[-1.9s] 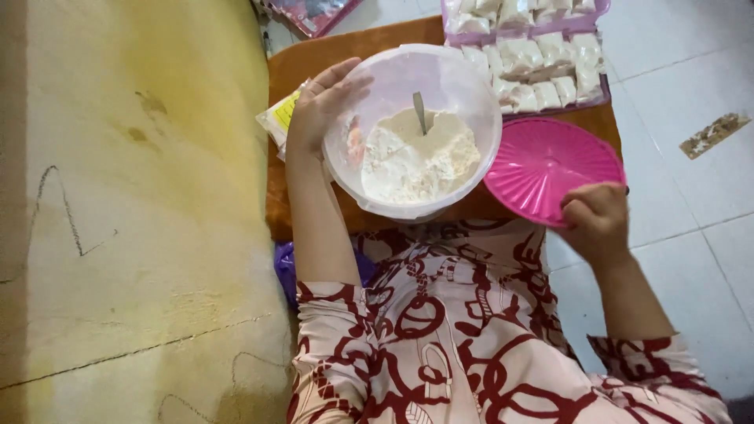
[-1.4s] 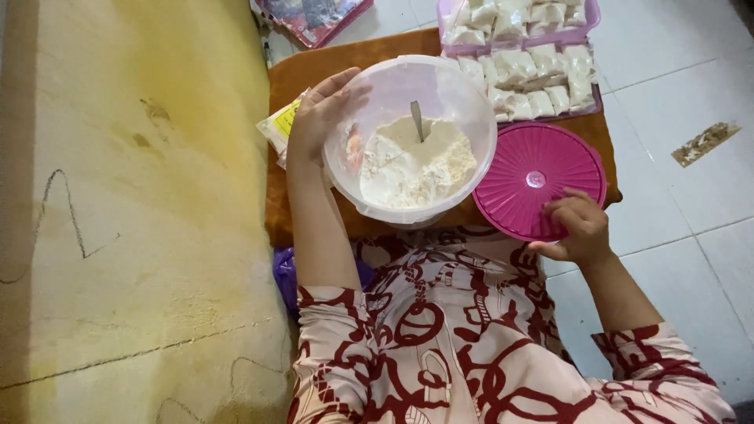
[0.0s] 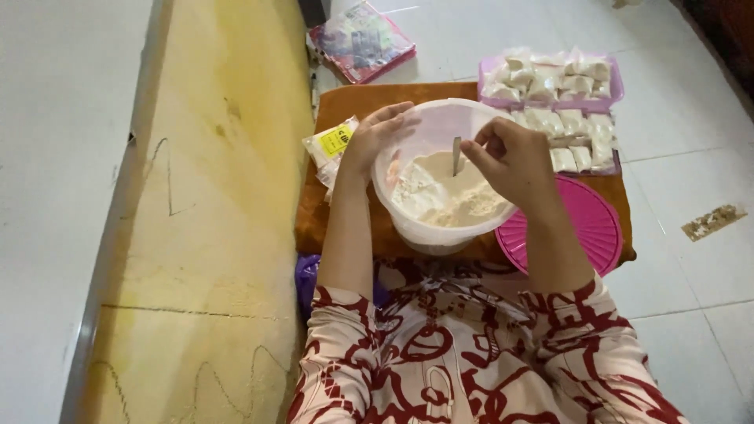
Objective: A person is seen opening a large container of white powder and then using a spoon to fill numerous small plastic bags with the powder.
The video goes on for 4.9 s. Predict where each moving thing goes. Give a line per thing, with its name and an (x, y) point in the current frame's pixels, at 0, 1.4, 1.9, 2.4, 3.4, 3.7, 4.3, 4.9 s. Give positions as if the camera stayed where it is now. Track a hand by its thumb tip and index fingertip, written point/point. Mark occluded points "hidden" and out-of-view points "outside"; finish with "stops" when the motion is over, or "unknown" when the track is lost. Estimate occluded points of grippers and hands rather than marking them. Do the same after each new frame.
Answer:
small clear zip bag: hidden (333, 156) (463, 157) (458, 160) (446, 149) (446, 146) (451, 154) (444, 159)
left hand: (402, 121)/(410, 105) (321, 152)/(320, 146) (450, 151)/(448, 122) (444, 150)/(439, 125) (442, 157)/(441, 124) (431, 143)/(424, 117) (464, 179)/(451, 122) (465, 180)/(443, 131)
right hand: (467, 147)/(479, 150) (473, 142)/(488, 143) (480, 143)/(477, 122) (473, 145)/(475, 135) (459, 156)/(466, 154) (467, 149)/(473, 151) (497, 143)/(462, 157) (492, 155)/(455, 154)

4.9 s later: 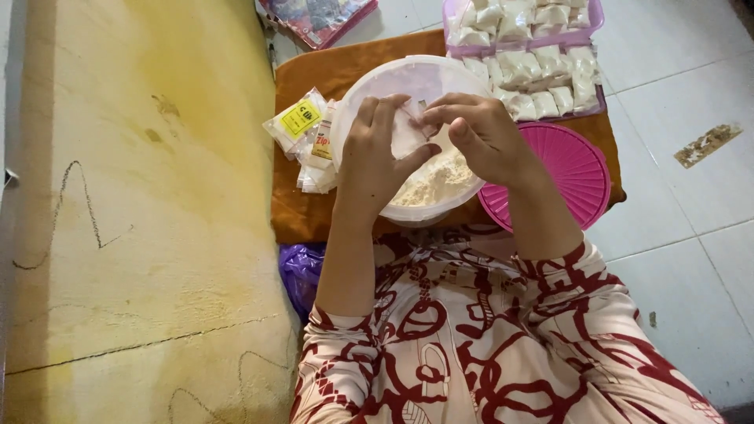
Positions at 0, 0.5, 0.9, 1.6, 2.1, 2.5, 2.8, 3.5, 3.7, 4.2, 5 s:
round pink lid: (549, 177) (549, 177) (549, 177) (549, 177) (549, 177) (549, 177) (549, 177) (549, 177) (549, 177) (549, 177) (526, 184)
small clear zip bag: (408, 131) (406, 134) (406, 133) (406, 136) (407, 137) (405, 133) (406, 135) (408, 136) (406, 137) (399, 142) (396, 142)
left hand: (436, 150)/(404, 98) (426, 144)/(401, 116) (426, 145)/(404, 122) (424, 148)/(403, 113) (426, 146)/(404, 118) (425, 145)/(404, 115) (429, 145)/(403, 116) (428, 145)/(404, 117) (428, 141)/(403, 118) (423, 144)/(396, 118) (421, 144)/(394, 116)
right hand: (455, 123)/(421, 124) (450, 134)/(422, 144) (439, 134)/(424, 141) (428, 148)/(422, 143) (424, 149)/(420, 139) (424, 146)/(420, 141) (424, 149)/(423, 142) (427, 148)/(416, 128) (460, 128)/(438, 111) (592, 162)/(615, 141) (570, 177)/(591, 169)

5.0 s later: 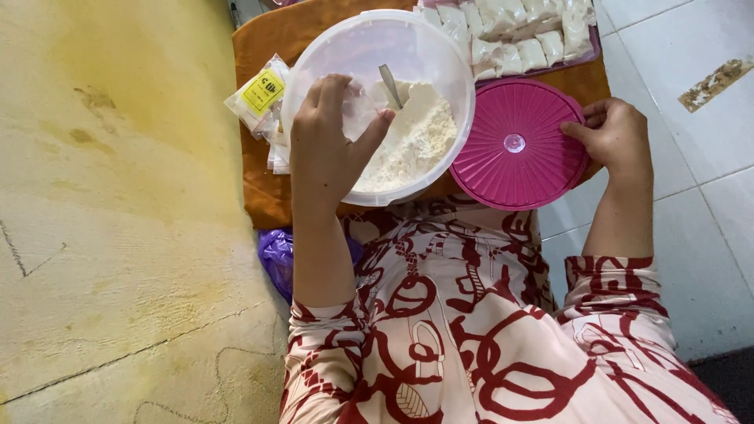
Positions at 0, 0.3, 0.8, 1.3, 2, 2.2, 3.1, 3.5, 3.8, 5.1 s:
round pink lid: (516, 144) (515, 141) (504, 155) stops
long metal spoon: (391, 87) (391, 87) (391, 87) (379, 98) (389, 102) (383, 103) (369, 82) stops
small clear zip bag: (359, 113) (357, 111) (358, 108) (358, 105) (359, 106) (356, 104) (331, 97) stops
left hand: (389, 113)/(353, 82) (389, 113)/(350, 80) (387, 108)/(347, 78) (387, 109)/(346, 77) (385, 109)/(346, 79) (387, 104)/(348, 76) (364, 94)/(337, 78) (365, 88)/(337, 74) (363, 91)/(338, 78) (363, 94)/(340, 81)
right hand: (564, 131)/(586, 120) (564, 128)/(585, 118) (420, 80)/(422, 48) (402, 109)/(404, 94) (400, 58)/(395, 32) (400, 62)/(387, 33) (398, 50)/(389, 41) (404, 56)/(394, 44) (404, 48)/(396, 35) (401, 60)/(397, 44)

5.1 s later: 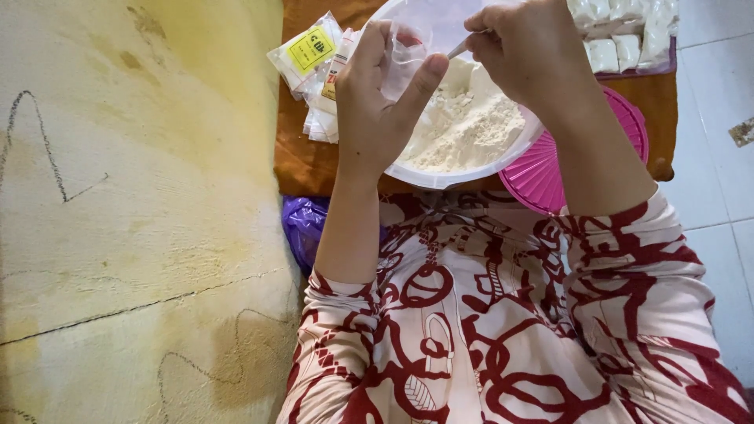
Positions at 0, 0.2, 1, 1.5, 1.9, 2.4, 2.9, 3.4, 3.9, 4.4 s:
long metal spoon: (456, 52) (455, 46) outside (555, 15) (540, 26) (474, 71) (519, 34) (468, 47) (445, 54) (448, 59)
small clear zip bag: (403, 62) (401, 62) (428, 82) (433, 81) (434, 78) (420, 76) (413, 74) (398, 63) (394, 68) (395, 70)
left hand: (445, 63)/(417, 47) (442, 61)/(417, 45) (468, 93)/(427, 57) (470, 94)/(431, 67) (464, 100)/(431, 57) (464, 96)/(418, 55) (460, 81)/(416, 66) (447, 63)/(406, 49) (440, 67)/(408, 51) (439, 69)/(406, 51)
right hand: (472, 38)/(471, 21) (480, 29)/(475, 9) outside outside outside (523, 72)/(530, 90) (624, 13)/(632, 15) (499, 26)/(496, 5) (451, 54)/(456, 49) (441, 67)/(444, 47)

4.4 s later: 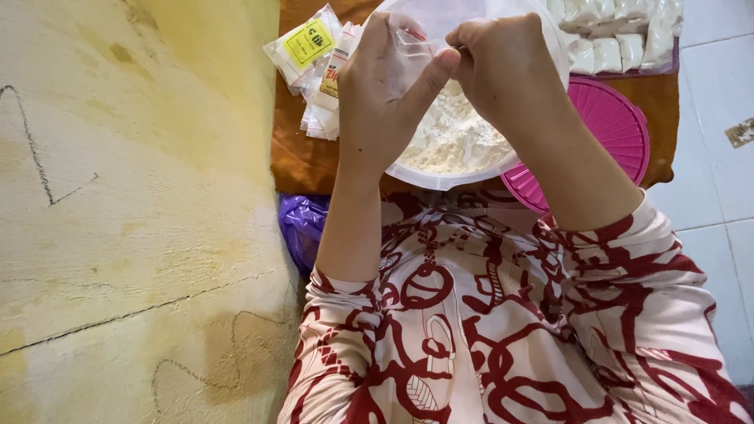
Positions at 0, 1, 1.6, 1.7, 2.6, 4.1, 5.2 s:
long metal spoon: (457, 49) (511, 18) (587, 6) (581, 13) (606, 5) (469, 50) (456, 43)
small clear zip bag: (409, 59) (412, 52) (438, 73) (437, 73) (439, 69) (415, 58) (413, 57)
left hand: (456, 60)/(421, 40) (460, 55)/(423, 37) (469, 88)/(428, 44) (471, 88)/(431, 47) (473, 87)/(430, 36) (458, 67)/(429, 38) (455, 67)/(426, 36)
right hand: (450, 58)/(453, 37) outside outside outside (742, 8)/outside (481, 27)/(486, 22) (474, 27)/(479, 16)

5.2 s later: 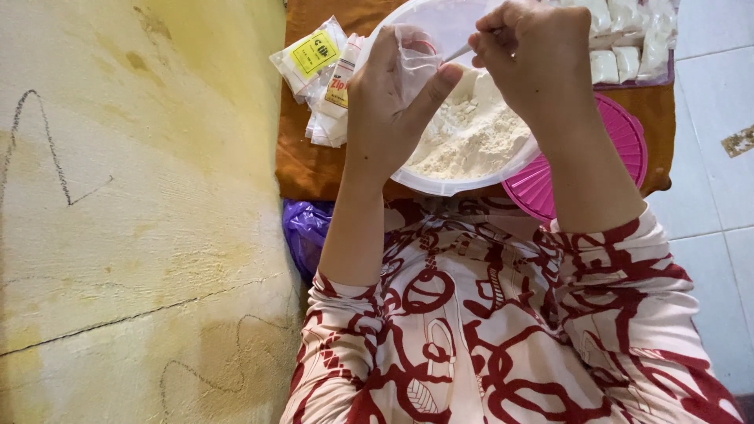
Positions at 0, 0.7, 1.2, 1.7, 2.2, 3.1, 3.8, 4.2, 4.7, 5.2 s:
long metal spoon: (457, 54) (541, 19) (605, 19) (545, 63) (526, 74) (506, 52) (460, 64) (460, 68) hidden hidden
small clear zip bag: (417, 66) (416, 65) (443, 85) (444, 91) (442, 86) (438, 78) stops
left hand: (457, 75)/(429, 46) (457, 72)/(427, 46) (478, 99)/(439, 73) (479, 106)/(442, 70) (480, 102)/(452, 68) (467, 84)/(449, 60) (474, 94)/(435, 58) (477, 99)/(436, 64) stops
right hand: (475, 39)/(480, 29) outside outside (641, 57)/(661, 51) (609, 109)/(619, 110) (543, 26)/(552, 7) (472, 43)/(477, 43) (464, 54)/(474, 46) (467, 78)/(463, 57) (463, 53)/(465, 37)

